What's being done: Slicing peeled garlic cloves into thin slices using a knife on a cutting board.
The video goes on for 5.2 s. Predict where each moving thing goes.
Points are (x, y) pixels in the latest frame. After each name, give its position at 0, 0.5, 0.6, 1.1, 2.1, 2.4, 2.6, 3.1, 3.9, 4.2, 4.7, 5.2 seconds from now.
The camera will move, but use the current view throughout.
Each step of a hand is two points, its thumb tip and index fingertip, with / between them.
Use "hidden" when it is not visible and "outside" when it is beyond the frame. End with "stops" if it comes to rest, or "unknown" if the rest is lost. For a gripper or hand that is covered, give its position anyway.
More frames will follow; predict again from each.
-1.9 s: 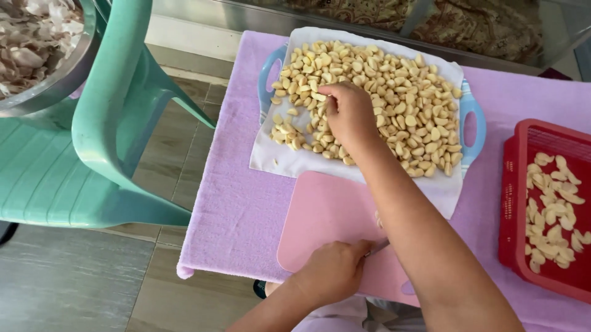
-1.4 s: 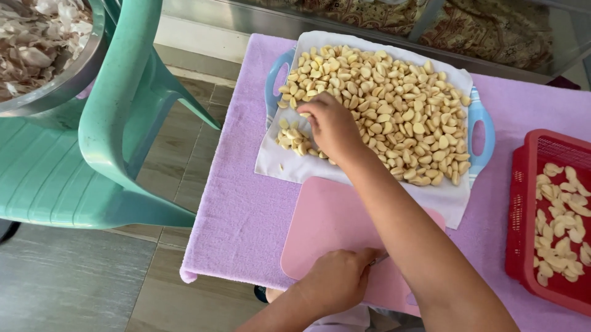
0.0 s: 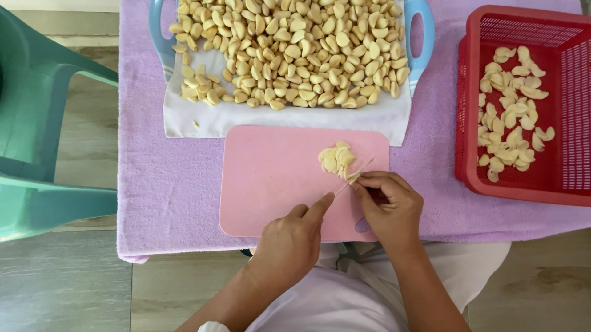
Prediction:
left hand: (311, 225)/(327, 195) (305, 228)/(326, 197) (303, 229)/(326, 197) (304, 229)/(329, 197) (304, 231)/(327, 197) (297, 231)/(320, 196) (300, 233)/(325, 198) (304, 239)/(327, 201) (305, 234)/(328, 198) (316, 237)/(334, 193) (302, 234)/(323, 198) (303, 236)/(323, 200)

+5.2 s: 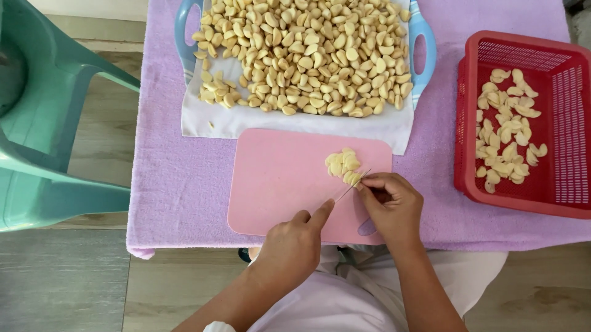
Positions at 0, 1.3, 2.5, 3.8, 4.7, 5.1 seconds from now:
small knife with dark handle: (333, 202) (330, 204) (336, 198) (327, 193) (315, 205) (312, 203)
peeled garlic clove: (356, 182) (357, 180) (360, 178) (365, 186) (218, 92) hidden
left hand: (306, 236)/(327, 202) (304, 236)/(327, 202) (312, 233)/(334, 198) (299, 222)/(326, 193) (262, 233)/(277, 214) (257, 228)/(267, 206)
right hand: (360, 186)/(362, 182) (360, 184)/(363, 182) (362, 185)/(363, 182) (365, 191)/(372, 186) (222, 101)/(213, 91) (353, 159)/(354, 140)

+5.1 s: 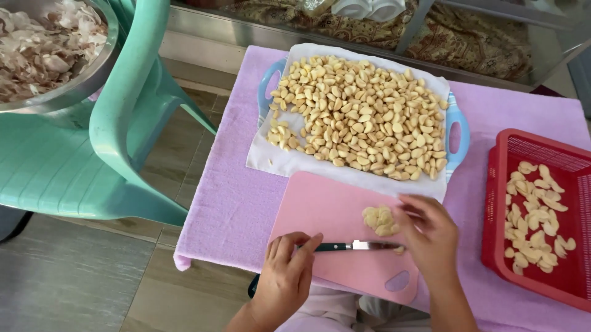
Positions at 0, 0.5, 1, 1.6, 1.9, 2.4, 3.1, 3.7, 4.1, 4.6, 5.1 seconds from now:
small knife with dark handle: (351, 245) (353, 245) (353, 245) (353, 245) (353, 245) (353, 245) (353, 245) (351, 246) (347, 240) (340, 242) (353, 257)
peeled garlic clove: hidden hidden hidden hidden hidden hidden (432, 205) (426, 257) (401, 237) (404, 235) (392, 250)
left hand: (305, 256)/(320, 237) (293, 191)/(293, 168) (293, 191)/(297, 177) (297, 191)/(301, 180) (300, 192)/(303, 180) (299, 193)/(303, 181) (323, 225)/(330, 217) (321, 258)/(344, 241) (312, 256)/(339, 236) (309, 259)/(332, 239) (334, 274)/(349, 249)
right hand: (397, 212)/(400, 196) (440, 238)/(449, 227) (436, 236)/(441, 227) (412, 179)/(418, 167) (415, 179)/(417, 168) (411, 176)/(411, 166) (438, 211)/(438, 201) (424, 262)/(425, 250) (400, 241)/(395, 228) (401, 242)/(406, 214) (391, 255)/(391, 240)

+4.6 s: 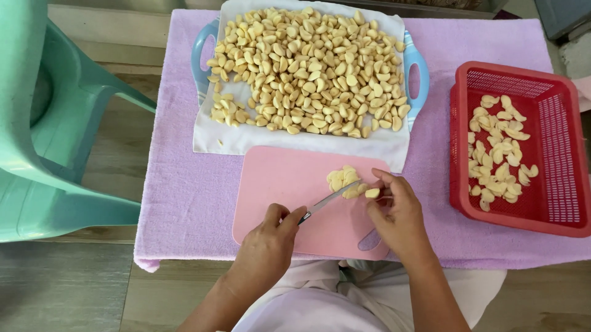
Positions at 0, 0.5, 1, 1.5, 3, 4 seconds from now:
small knife with dark handle: (309, 212) (324, 225) (331, 222) (331, 221) (337, 218) (328, 221)
peeled garlic clove: (372, 193) (363, 210) (359, 204) stops
left hand: (280, 235)/(301, 211) (307, 245)/(319, 218) (309, 248)/(326, 218) (310, 247)/(326, 218) (309, 252)/(329, 218) (299, 250)/(321, 218)
right hand: (371, 201)/(372, 171) (362, 215)/(360, 200) (360, 208)/(363, 200) stops

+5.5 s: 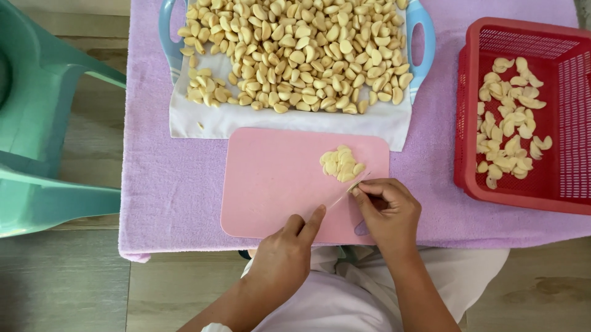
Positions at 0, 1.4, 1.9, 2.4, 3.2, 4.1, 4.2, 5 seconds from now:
left hand: (295, 245)/(318, 208) (298, 242)/(320, 206) (301, 239)/(322, 205) (300, 243)/(322, 205) (295, 240)/(316, 205) (302, 243)/(320, 205) (300, 245)/(319, 207) (308, 241)/(325, 204)

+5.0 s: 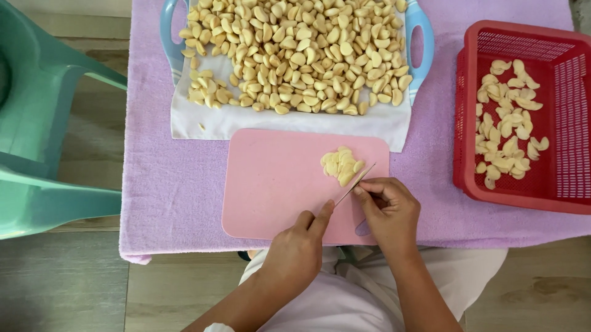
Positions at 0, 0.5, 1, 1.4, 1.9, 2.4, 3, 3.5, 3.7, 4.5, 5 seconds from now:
small knife with dark handle: (333, 206) (332, 207) (322, 213) (327, 209) (330, 210) (334, 205) (330, 209) (331, 205) (330, 202) (327, 201) (325, 199)
peeled garlic clove: (356, 184) (355, 184) (354, 184) (355, 184) (356, 185) (357, 183) (357, 184) (352, 187) (354, 188) (206, 85) hidden
left hand: (308, 241)/(326, 204) (305, 245)/(323, 206) (301, 241)/(319, 206) (303, 242)/(321, 205) (305, 245)/(323, 207) (311, 240)/(327, 204) (305, 243)/(324, 205) (303, 242)/(323, 202) (302, 237)/(322, 198) (305, 231)/(320, 209) (303, 226)/(320, 195)
right hand: (358, 188)/(360, 186) (358, 188)/(360, 185) (357, 188)/(359, 185) (359, 189)/(359, 187) (359, 189)/(359, 188) (359, 189)/(359, 187) (358, 188)/(359, 186) (350, 191)/(355, 185) (353, 194)/(357, 188) (210, 83)/(208, 83) (305, 39)/(298, 22)

